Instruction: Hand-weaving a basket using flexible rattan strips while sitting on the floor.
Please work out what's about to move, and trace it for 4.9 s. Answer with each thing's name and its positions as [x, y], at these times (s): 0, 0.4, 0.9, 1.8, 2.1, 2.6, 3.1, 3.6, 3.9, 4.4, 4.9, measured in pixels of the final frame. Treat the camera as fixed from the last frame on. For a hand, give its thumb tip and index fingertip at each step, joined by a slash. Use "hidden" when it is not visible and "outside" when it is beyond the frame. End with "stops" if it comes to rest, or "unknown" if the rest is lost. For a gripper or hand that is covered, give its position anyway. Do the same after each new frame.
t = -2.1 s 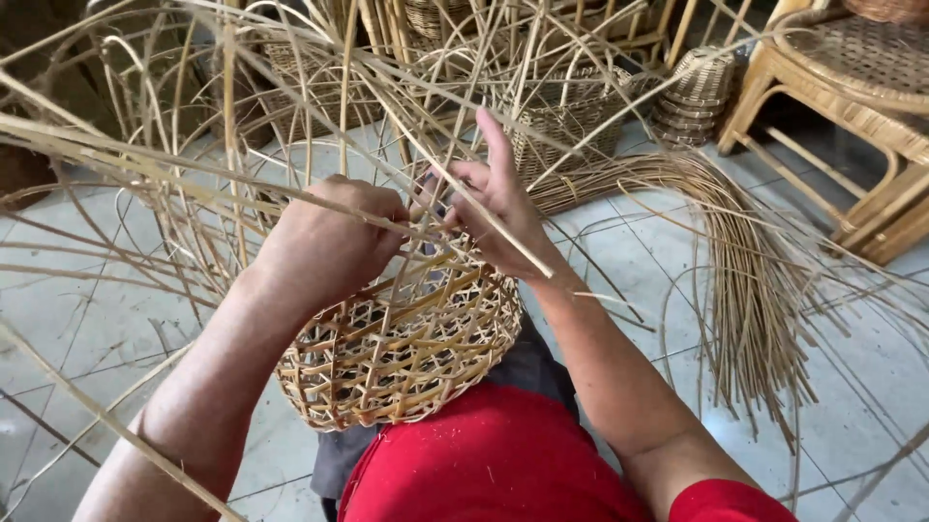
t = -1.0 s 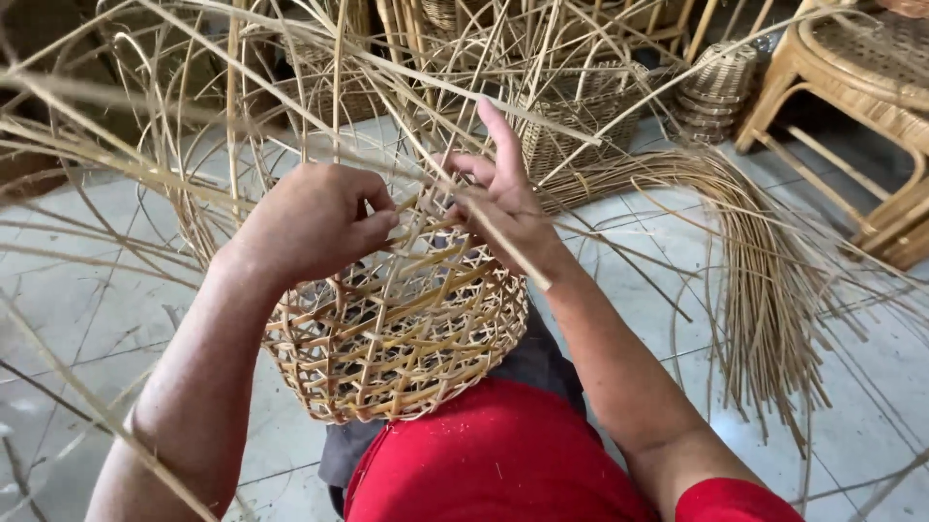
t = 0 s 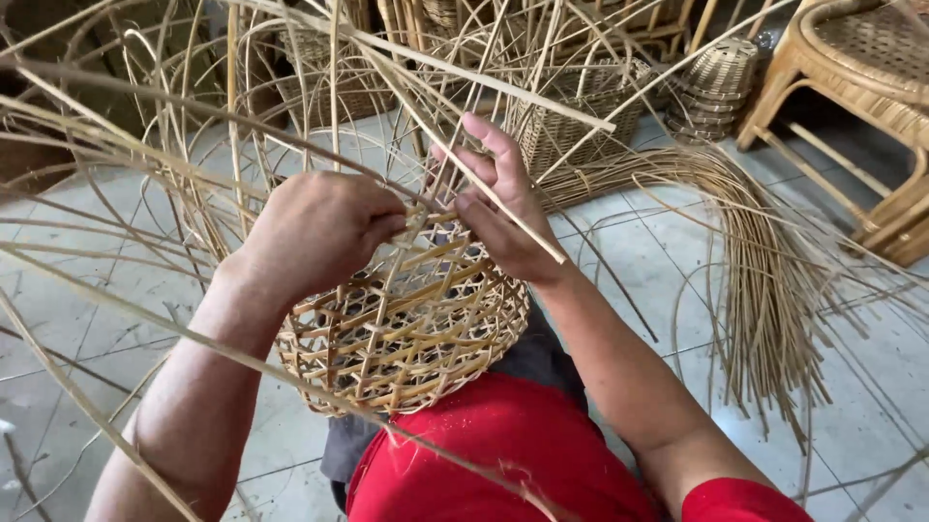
open-weave rattan basket in progress: [404, 316] [411, 326] [399, 310] [400, 313] [402, 314] [400, 309] [405, 321] [433, 326] [428, 326] stops
left hand: [392, 225]/[389, 226] [398, 214]/[388, 231] [205, 275]/[215, 259] [269, 281]/[280, 274] [281, 277]/[296, 266] [296, 273]/[307, 252] [437, 220]/[439, 229] [464, 214]/[441, 241] [432, 220]/[415, 246] [437, 219]/[439, 229] [439, 232]/[426, 258]
right hand: [449, 189]/[463, 107] [460, 222]/[432, 185] [464, 213]/[453, 186] [455, 223]/[461, 195] [450, 218]/[461, 195] [442, 228]/[469, 186] [477, 222]/[474, 185] [487, 196]/[480, 175] [463, 193]/[451, 178] [467, 194]/[467, 162] [472, 199]/[463, 180]

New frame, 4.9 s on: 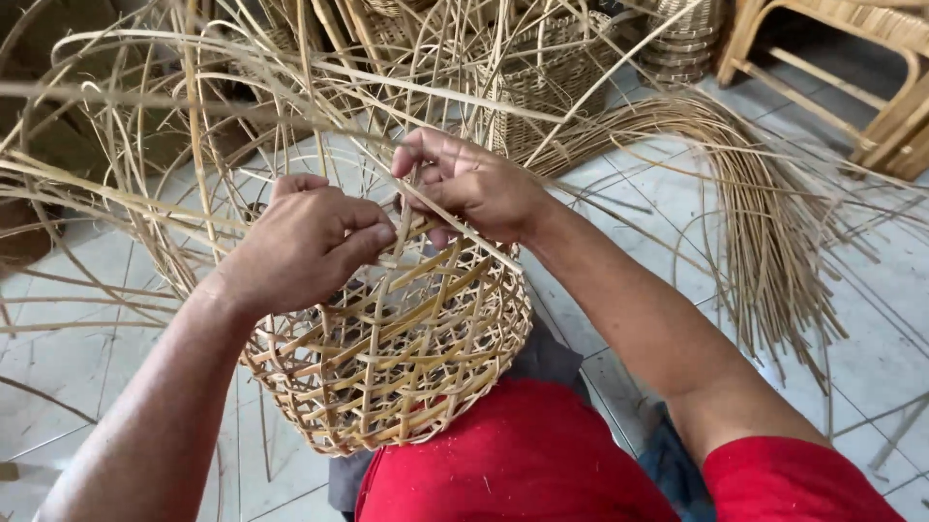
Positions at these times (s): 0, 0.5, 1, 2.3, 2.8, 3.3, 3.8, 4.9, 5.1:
open-weave rattan basket in progress: [392, 338] [389, 338] [386, 338] [370, 309] [379, 291] [375, 307] [367, 307] [389, 312] [385, 314]
left hand: [382, 231]/[375, 261] [380, 226]/[365, 258] [368, 245]/[365, 264] [302, 321]/[261, 267] [321, 306]/[273, 263] [376, 294]/[340, 243] [373, 329]/[294, 237] [363, 295]/[335, 241] [362, 297]/[329, 226]
right hand: [411, 189]/[399, 170] [406, 193]/[392, 175] [405, 207]/[383, 203] [451, 198]/[438, 156] [438, 150]/[427, 122] [366, 233]/[337, 217] [370, 264]/[360, 234] [368, 284]/[380, 227] [371, 285]/[383, 226]

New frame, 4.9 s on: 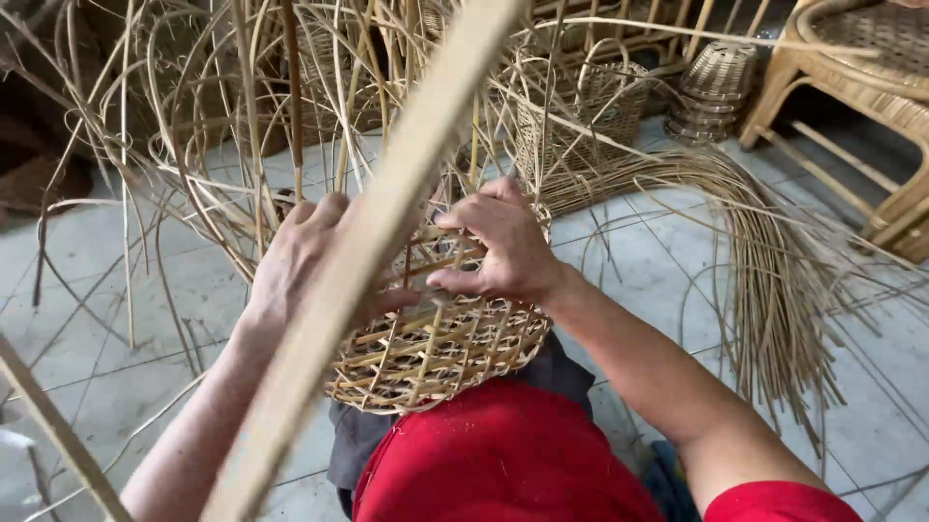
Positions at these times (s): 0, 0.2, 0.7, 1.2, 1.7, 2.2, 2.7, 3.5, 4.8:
open-weave rattan basket in progress: [433, 312] [428, 313] [413, 323] [437, 302] [412, 306] [410, 275] [380, 261] [392, 232] [423, 290]
left hand: [410, 291]/[395, 237] [407, 293]/[390, 222] [425, 309]/[392, 235] [414, 326]/[386, 220] [390, 300]/[375, 231] [476, 321]/[449, 257] [388, 340]/[399, 306] [363, 355]/[422, 346] [381, 232]/[387, 191]
right hand: [421, 281]/[442, 231] [422, 283]/[444, 231] [430, 286]/[453, 236] [456, 354]/[478, 273] [542, 298]/[537, 275] [527, 255]/[515, 256] [534, 236]/[503, 250] [531, 233]/[500, 251] [410, 240]/[393, 174]

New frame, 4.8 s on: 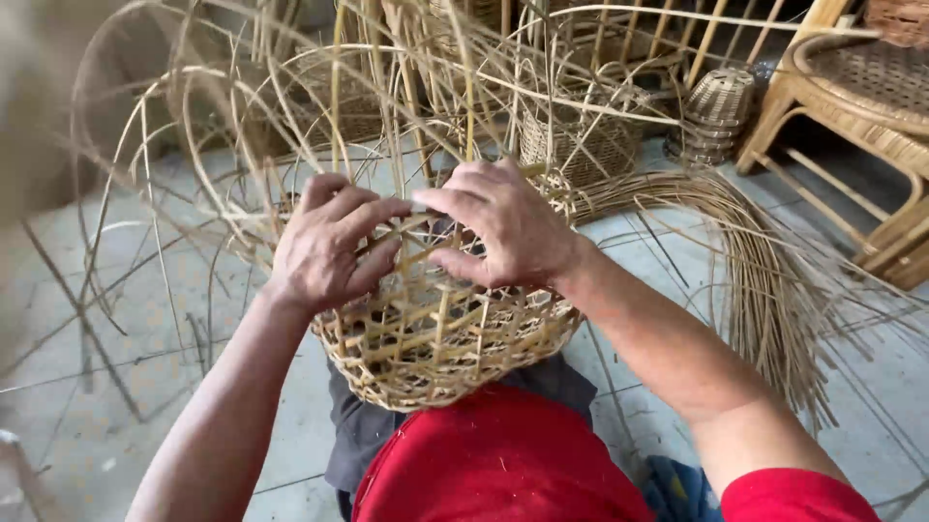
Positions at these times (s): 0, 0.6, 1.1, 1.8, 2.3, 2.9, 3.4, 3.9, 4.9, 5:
open-weave rattan basket in progress: [440, 302] [449, 315] [455, 318] [455, 321] [457, 321] [462, 322] [463, 323] [457, 319] [470, 310] [468, 307]
left hand: [400, 246]/[407, 207] [384, 240]/[388, 211] [427, 276]/[428, 225] [411, 263]/[420, 236] [434, 255]/[431, 253] [432, 260]/[425, 240] [431, 318]/[403, 266] [432, 312]/[396, 296] [367, 240]/[385, 260] [367, 233]/[381, 255]
right hand: [428, 254]/[414, 191] [415, 250]/[405, 210] [426, 285]/[428, 216] [435, 229]/[438, 240] [477, 205]/[461, 236] [433, 271]/[449, 241] [430, 281]/[452, 249] [440, 237]/[468, 251] [429, 276]/[463, 253] [426, 273]/[462, 252]

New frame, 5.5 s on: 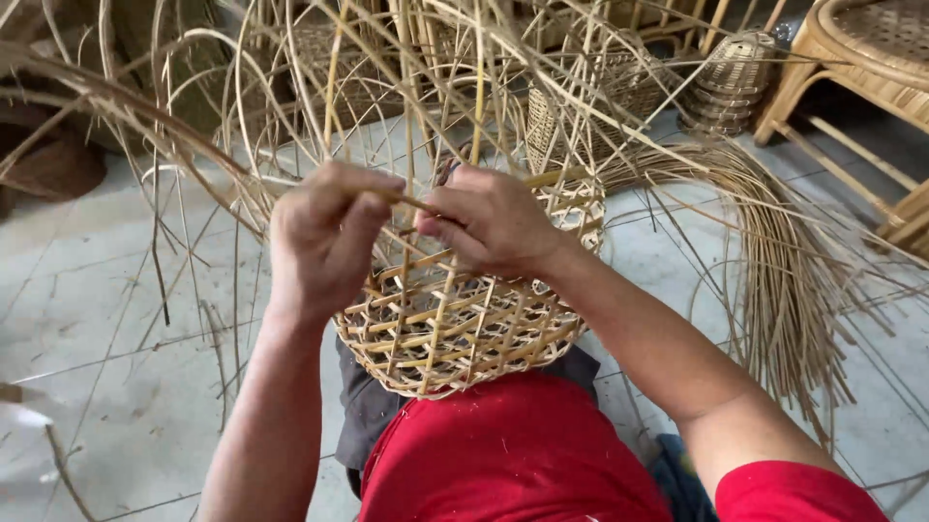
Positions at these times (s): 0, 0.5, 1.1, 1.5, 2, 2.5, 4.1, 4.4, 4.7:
open-weave rattan basket in progress: [462, 290] [462, 288] [451, 292] [461, 295] [454, 284] [457, 261] [456, 241] [455, 243] [456, 266]
left hand: [378, 189]/[397, 187] [390, 221]/[385, 151] [395, 213]/[360, 188] [339, 226]/[326, 230] [252, 215]/[286, 191] [357, 276]/[383, 262] unknown
right hand: [425, 226]/[435, 221] [409, 227]/[438, 229] [411, 205]/[430, 231] [408, 210]/[431, 230] [402, 186]/[420, 197] [406, 147]/[433, 169] [411, 138]/[444, 164] [388, 163]/[423, 184] [379, 187]/[401, 200]

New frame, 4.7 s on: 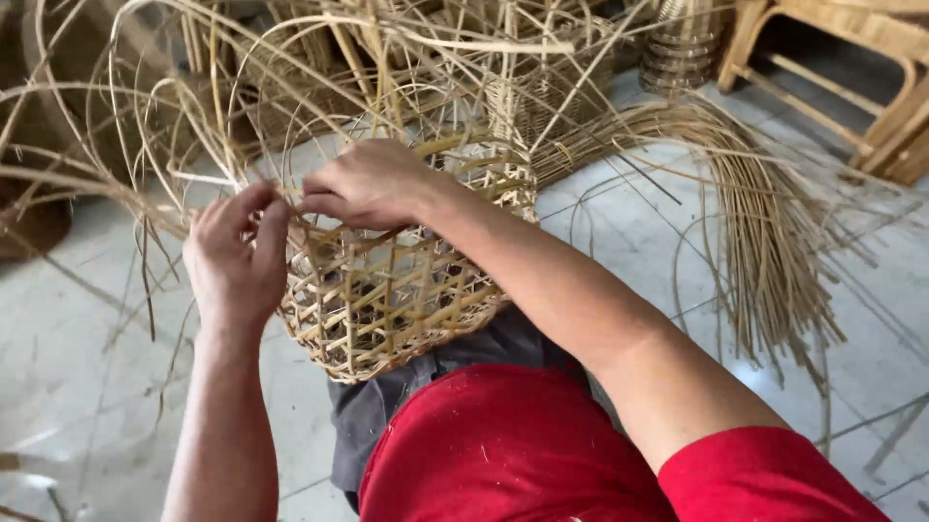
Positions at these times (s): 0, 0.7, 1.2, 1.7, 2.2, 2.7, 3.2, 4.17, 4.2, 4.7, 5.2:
open-weave rattan basket in progress: [399, 268] [399, 291] [398, 290] [393, 294] [384, 302] [388, 298] [387, 304] [406, 300] [406, 300] [425, 301] [431, 296]
left hand: [283, 205]/[274, 192] [322, 212]/[324, 215] [364, 280]/[316, 233] [350, 275]/[328, 219] [367, 283]/[328, 247] [360, 268]/[335, 229] [378, 267]/[358, 244] [391, 272]/[364, 263] [387, 268]/[364, 264] [388, 259]/[374, 263] [392, 255]/[380, 264]
right hand: [304, 202]/[335, 210] [331, 237]/[367, 236] [314, 204]/[349, 227] [344, 215]/[342, 225] [336, 229]/[339, 238] [328, 210]/[327, 212] [374, 175]/[374, 224] [368, 225]/[369, 240] [369, 234]/[366, 242] [363, 221]/[374, 246] [368, 211]/[392, 240]

